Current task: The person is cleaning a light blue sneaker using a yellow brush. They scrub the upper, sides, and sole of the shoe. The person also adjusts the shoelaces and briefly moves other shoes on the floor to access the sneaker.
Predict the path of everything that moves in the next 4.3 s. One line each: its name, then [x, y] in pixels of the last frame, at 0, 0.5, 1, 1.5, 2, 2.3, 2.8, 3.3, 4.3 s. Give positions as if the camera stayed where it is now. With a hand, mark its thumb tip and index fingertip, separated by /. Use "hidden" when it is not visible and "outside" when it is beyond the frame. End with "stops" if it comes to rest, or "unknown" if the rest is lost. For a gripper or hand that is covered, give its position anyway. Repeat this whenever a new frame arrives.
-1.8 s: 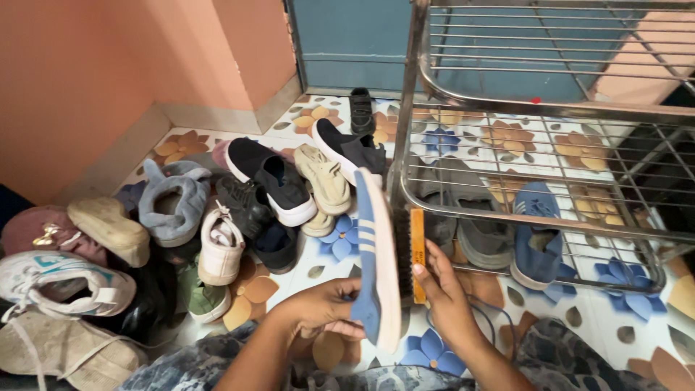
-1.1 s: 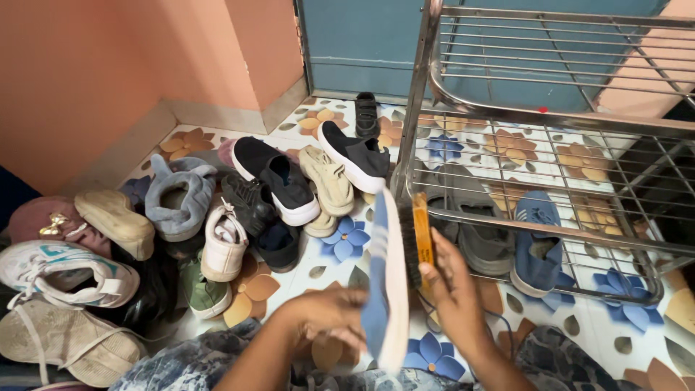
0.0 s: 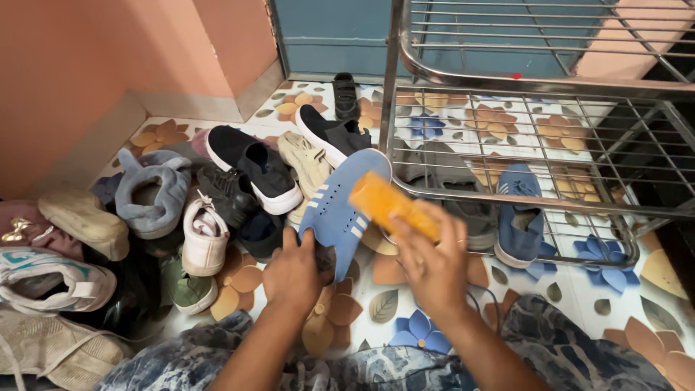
light blue sneaker with white stripes: [341, 214] [367, 238] [333, 283] [343, 260] [341, 260] [343, 259] [355, 236] [353, 223] [356, 224]
yellow wooden shoe brush: [393, 210] [403, 204] [395, 297] [400, 315] stops
blue shoelace: [485, 298] [485, 298] [485, 298] [466, 279] [420, 281] [418, 276] [416, 264] [416, 263] [409, 260]
left hand: [329, 278]/[310, 233] [337, 288]/[334, 248] [307, 295]/[311, 276] [317, 279]/[319, 267] [328, 270]/[326, 266] [343, 248]/[341, 259] [340, 231]/[350, 230] [327, 209]/[353, 211] [316, 201]/[356, 208]
right hand: [401, 243]/[393, 216] [399, 235]/[400, 208] [405, 322]/[400, 285] [409, 274]/[420, 264] [404, 258]/[410, 258] [407, 250]/[401, 243] [387, 244]/[395, 217] [401, 226]/[403, 208] [397, 238]/[400, 233]

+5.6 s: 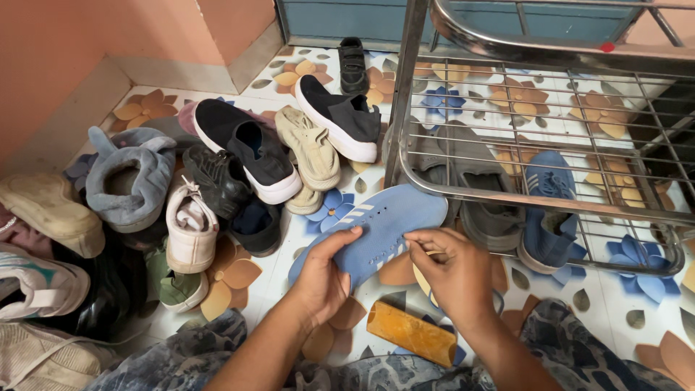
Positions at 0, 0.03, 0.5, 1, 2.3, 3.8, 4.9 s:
blue shoelace: [433, 300] [433, 300] [489, 303] [487, 304] [439, 291] [427, 287] [485, 300]
left hand: [355, 231]/[365, 228] [356, 231]/[366, 229] [369, 238]/[371, 234] [376, 247]/[381, 239] [365, 240]/[364, 238] [373, 253]/[374, 242] [375, 248]/[376, 242]
right hand: [411, 245]/[409, 235] [412, 245]/[410, 235] [399, 253]/[402, 249] [402, 253]/[405, 245] [431, 225]/[428, 214] [419, 236]/[433, 210] [398, 253]/[399, 235]

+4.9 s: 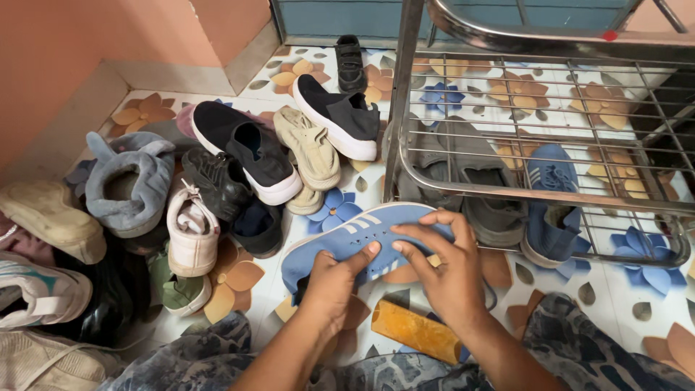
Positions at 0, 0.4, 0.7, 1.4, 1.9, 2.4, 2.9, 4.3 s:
light blue sneaker with white stripes: [366, 247] [367, 250] [367, 246] [379, 274] [379, 280] [369, 273] [370, 275] [244, 221]
blue shoelace: [489, 295] [490, 298] [490, 298] [417, 240] [411, 250] [404, 227] [423, 222] [381, 265]
left hand: [376, 246]/[377, 239] [380, 250]/[381, 240] [384, 253]/[386, 240] [393, 269]/[377, 271] [399, 281]/[388, 279] [386, 267]/[374, 267] [390, 281]/[369, 282] [280, 211]/[266, 228]
right hand: [399, 250]/[400, 232] [397, 251]/[400, 233] [403, 245]/[406, 232] [435, 223]/[428, 216] [413, 238]/[410, 231] [399, 265]/[405, 255] [419, 235]/[411, 231] [453, 318]/[453, 297]

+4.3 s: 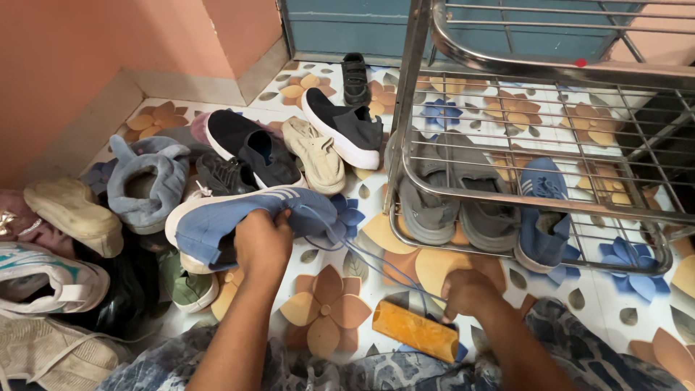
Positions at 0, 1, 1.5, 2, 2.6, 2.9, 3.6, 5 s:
light blue sneaker with white stripes: [254, 219] [247, 223] [252, 225] [243, 222] [216, 215] [203, 210] [219, 209] [210, 211]
blue shoelace: [380, 267] [372, 248] [362, 247] [358, 242] [373, 248] [363, 248] [336, 247] [356, 249]
left hand: [288, 211]/[274, 227] [267, 207]/[254, 226] [272, 207]/[259, 226] [259, 203]/[250, 222] [252, 204]/[233, 218] [230, 201]/[207, 213] [244, 199]/[223, 205] [236, 202]/[216, 204]
right hand: [449, 319]/[449, 299] [443, 271]/[440, 266] [417, 283]/[423, 279] [428, 282]/[428, 278] [457, 279]/[458, 273] [461, 281]/[459, 275] [388, 289]/[398, 272] [433, 286]/[438, 277]

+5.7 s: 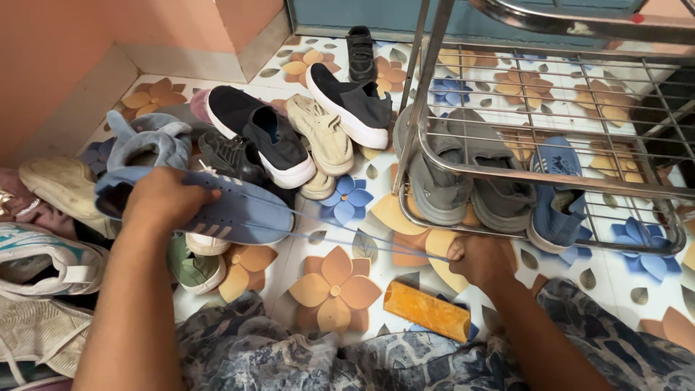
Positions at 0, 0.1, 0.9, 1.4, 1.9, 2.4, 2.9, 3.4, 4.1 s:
light blue sneaker with white stripes: [198, 206] [191, 202] [292, 218] [345, 235] [352, 234] [363, 212] [334, 177] [326, 171] [332, 168]
blue shoelace: [342, 236] [341, 236] [419, 249] [454, 255] [459, 257] [435, 239] [396, 218] [373, 238] [348, 253]
left hand: [216, 198]/[197, 191] [215, 198]/[191, 186] [297, 207]/[284, 206] [354, 227]/[337, 230] [349, 220]/[345, 226] [341, 203]/[346, 205] [328, 181]/[324, 178] [327, 182]/[311, 173] [341, 174]/[327, 167]
right hand: [451, 266]/[450, 258] [452, 268]/[451, 260] [521, 271]/[520, 263] [519, 268]/[520, 265] [505, 271]/[515, 263] [439, 233]/[435, 240] [442, 263]/[422, 264] [402, 301]/[395, 303] [373, 328]/[351, 317]

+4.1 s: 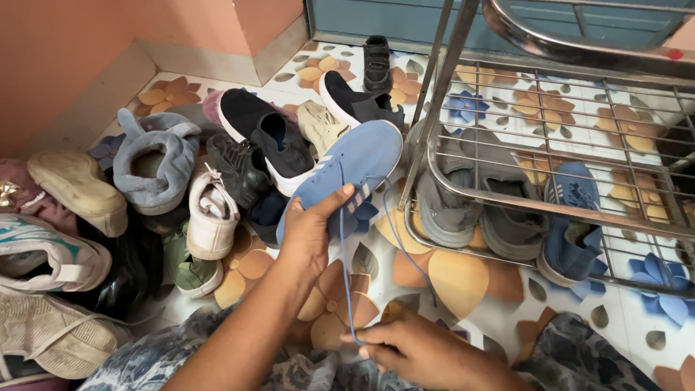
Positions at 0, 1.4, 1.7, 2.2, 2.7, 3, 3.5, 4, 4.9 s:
light blue sneaker with white stripes: [340, 182] [330, 182] [334, 180] [366, 191] [409, 206] [424, 207] [383, 191] [354, 177] [350, 185]
blue shoelace: [350, 272] [378, 248] [383, 250] [394, 245] [400, 241] [414, 252] [419, 239] [392, 242] [389, 238]
left hand: [349, 190]/[335, 180] [328, 195]/[316, 182] [330, 196]/[321, 182] [359, 212]/[348, 197] [398, 228]/[384, 211] [407, 233]/[397, 218] [396, 212]/[388, 208] [379, 201]/[357, 186] [376, 199]/[356, 195]
right hand: [370, 356]/[348, 340] [437, 285]/[447, 283] [431, 295]/[439, 291] [392, 294]/[395, 273] [381, 299]/[389, 289] [387, 301]/[400, 294] [417, 285]/[419, 281] [390, 330]/[383, 317] [392, 295]/[377, 285]

